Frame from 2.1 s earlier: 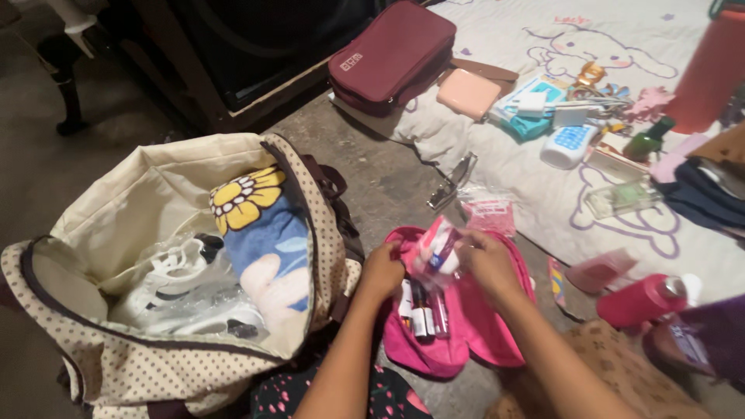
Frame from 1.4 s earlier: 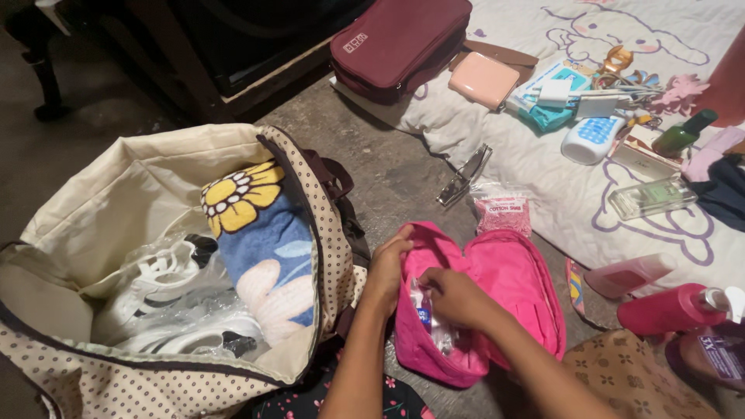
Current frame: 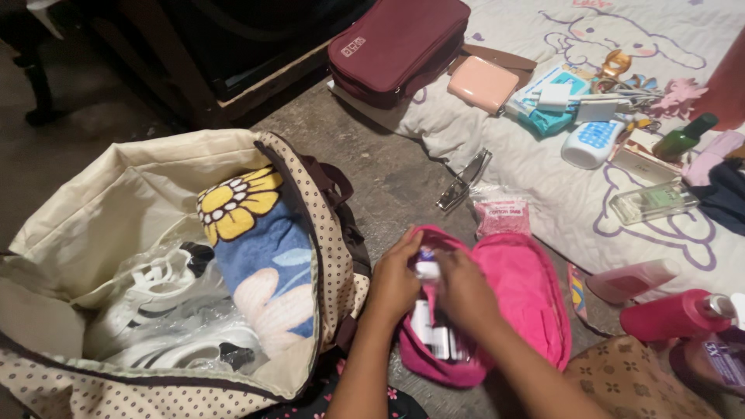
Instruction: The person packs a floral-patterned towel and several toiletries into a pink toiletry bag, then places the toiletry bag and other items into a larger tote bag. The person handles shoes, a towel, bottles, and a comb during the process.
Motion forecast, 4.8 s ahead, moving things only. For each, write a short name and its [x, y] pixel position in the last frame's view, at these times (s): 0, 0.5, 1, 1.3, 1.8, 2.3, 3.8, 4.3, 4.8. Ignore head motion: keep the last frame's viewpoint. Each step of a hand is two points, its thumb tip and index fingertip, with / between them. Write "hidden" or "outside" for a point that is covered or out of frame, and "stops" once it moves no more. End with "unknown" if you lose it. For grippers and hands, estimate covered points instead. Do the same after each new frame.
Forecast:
pink toiletry bag: [483, 308] [492, 298] stops
clear packet of small toiletries: [426, 268] [440, 257] [440, 257] [440, 257] [440, 257] [440, 257] [440, 257] [440, 257] hidden
pink cotton bud packet: [503, 214] [503, 214] [503, 214] [511, 201] [594, 283] [662, 369] [538, 352] [489, 271] [455, 255]
left hand: [407, 273]/[420, 231] [429, 245]/[444, 217] [487, 188]/[469, 175] [495, 186]/[486, 173] [603, 271]/[598, 262] [718, 406]/[692, 379] [531, 333]/[528, 327] [434, 256]/[447, 240] [412, 256]/[425, 234]
right hand: [437, 280]/[437, 252] [492, 249]/[476, 226] [583, 246]/[573, 231] [600, 243]/[588, 228] [683, 287]/[668, 251] outside/[736, 366] [587, 351]/[579, 342] [532, 283]/[533, 281] [490, 250]/[491, 241]

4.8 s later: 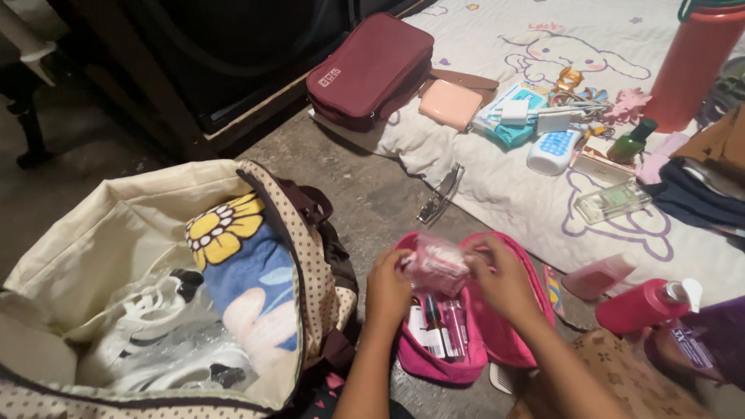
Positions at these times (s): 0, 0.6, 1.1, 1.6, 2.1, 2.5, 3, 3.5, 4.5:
pink toiletry bag: [468, 308] [463, 294] [457, 284] [459, 285] [474, 287] stops
pink cotton bud packet: [436, 265] [411, 258] [408, 251] [414, 252] [421, 256] stops
pale pink bottle: [597, 276] [597, 276] [597, 276] [597, 276] [597, 276] [597, 276] [597, 276] [617, 289] [600, 261]
left hand: [396, 270]/[406, 248] [397, 256]/[392, 234] [392, 262]/[391, 233] [404, 275]/[408, 250] [429, 283]/[436, 260] [600, 298]/[610, 275] [660, 267]/[680, 242] [673, 273]/[649, 245] [647, 286]/[606, 240]
right hand: [467, 259]/[469, 250] [424, 257]/[414, 239] [413, 277]/[404, 258] [418, 277]/[409, 254] [533, 285]/[525, 257] [712, 305]/[692, 279] outside outside [651, 315]/[628, 279]

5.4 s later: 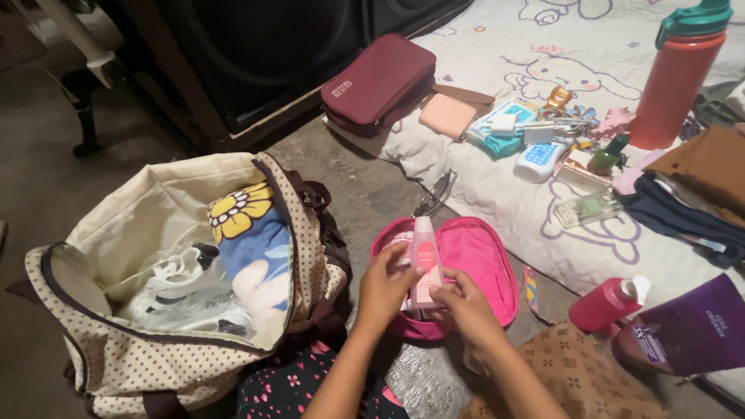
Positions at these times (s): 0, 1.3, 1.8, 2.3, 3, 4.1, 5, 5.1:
pink toiletry bag: [448, 277] [439, 283] [435, 282] [427, 267] stops
pale pink bottle: [426, 263] [390, 276] [383, 267] [377, 260] [379, 274] stops
dark pink pump bottle: [604, 304] [604, 304] [604, 304] [604, 304] [604, 304] [577, 273] [544, 268] [538, 264]
left hand: [421, 272]/[405, 245] [380, 291]/[369, 256] [390, 285]/[381, 255] [395, 290]/[378, 252] [521, 304]/[532, 251] [613, 252]/[571, 231] [583, 272]/[561, 254] [571, 266]/[550, 252]
right hand: [434, 290]/[435, 273] [388, 297]/[408, 282] [414, 291]/[419, 278] [452, 283]/[452, 267] [676, 289]/[667, 273] [606, 307]/[614, 270] [732, 309]/outside outside

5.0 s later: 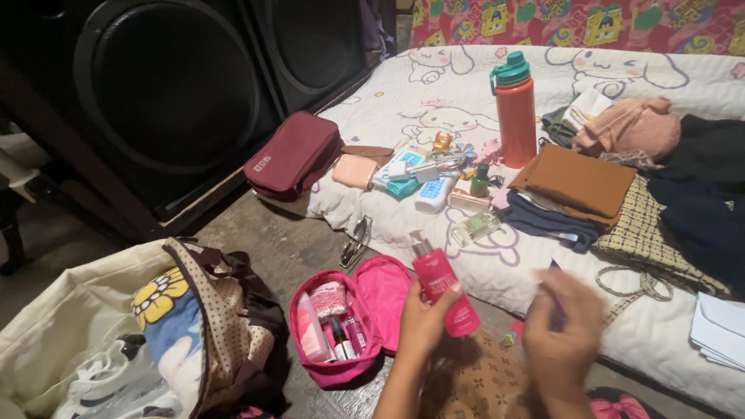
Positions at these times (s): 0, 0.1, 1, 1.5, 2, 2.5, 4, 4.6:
dark pink pump bottle: [443, 290] [439, 288] [312, 255] [300, 261] [299, 264] [294, 260] [301, 262] [301, 262]
large purple tube: [552, 300] [552, 300] [392, 230] [310, 232] [314, 235] stops
small green bottle: [480, 180] [480, 180] [480, 180] [480, 180] [480, 180] [480, 180] [491, 182] [495, 190]
left hand: [456, 287]/[444, 275] [446, 283]/[437, 275] [320, 257]/[295, 245] [303, 263]/[277, 249] [299, 267]/[273, 245] [303, 264]/[260, 242] [479, 209]/[462, 187] [459, 210]/[462, 204]
right hand: [539, 292]/[543, 276] [559, 295]/[585, 272] [390, 210]/[391, 198] [301, 214]/[298, 206] [308, 227]/[308, 214] [363, 238]/[363, 230] [480, 188]/[506, 169] [484, 194]/[495, 183]

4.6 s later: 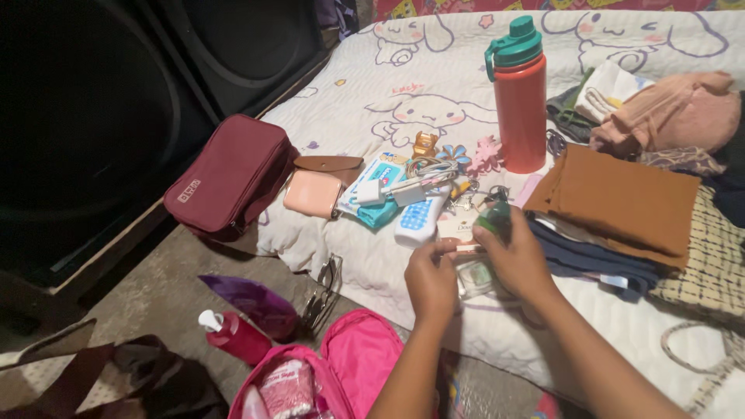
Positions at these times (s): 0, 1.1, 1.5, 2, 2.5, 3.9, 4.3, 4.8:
Dove soap box: [459, 235] [437, 394] [435, 396] [434, 402] [436, 408] [374, 412] [327, 416] [329, 414]
small green bottle: [494, 221] [505, 390] stops
left hand: [447, 256]/[449, 246] outside outside outside outside outside outside outside
right hand: [480, 232]/[492, 212] outside/[510, 365] outside/[470, 397] outside outside outside outside outside

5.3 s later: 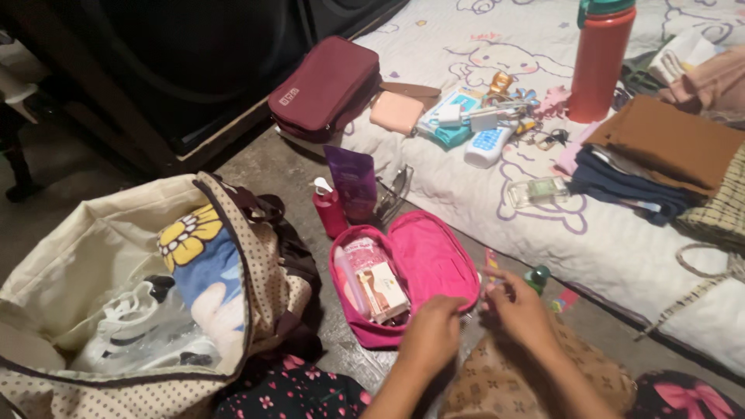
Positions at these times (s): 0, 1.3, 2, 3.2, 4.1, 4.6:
white comb: hidden [502, 322] [481, 222] [403, 249] [413, 249] [413, 249]
left hand: [451, 314]/[460, 297] [483, 337]/[488, 331] [416, 288]/[400, 256] [406, 288]/[392, 258] [462, 272]/[460, 243] [521, 286]/[517, 255]
right hand: [489, 286]/[485, 268] [514, 303]/[500, 278] [485, 226]/[487, 218] [417, 265]/[411, 241] [510, 236]/[506, 223] [578, 258]/[575, 239]

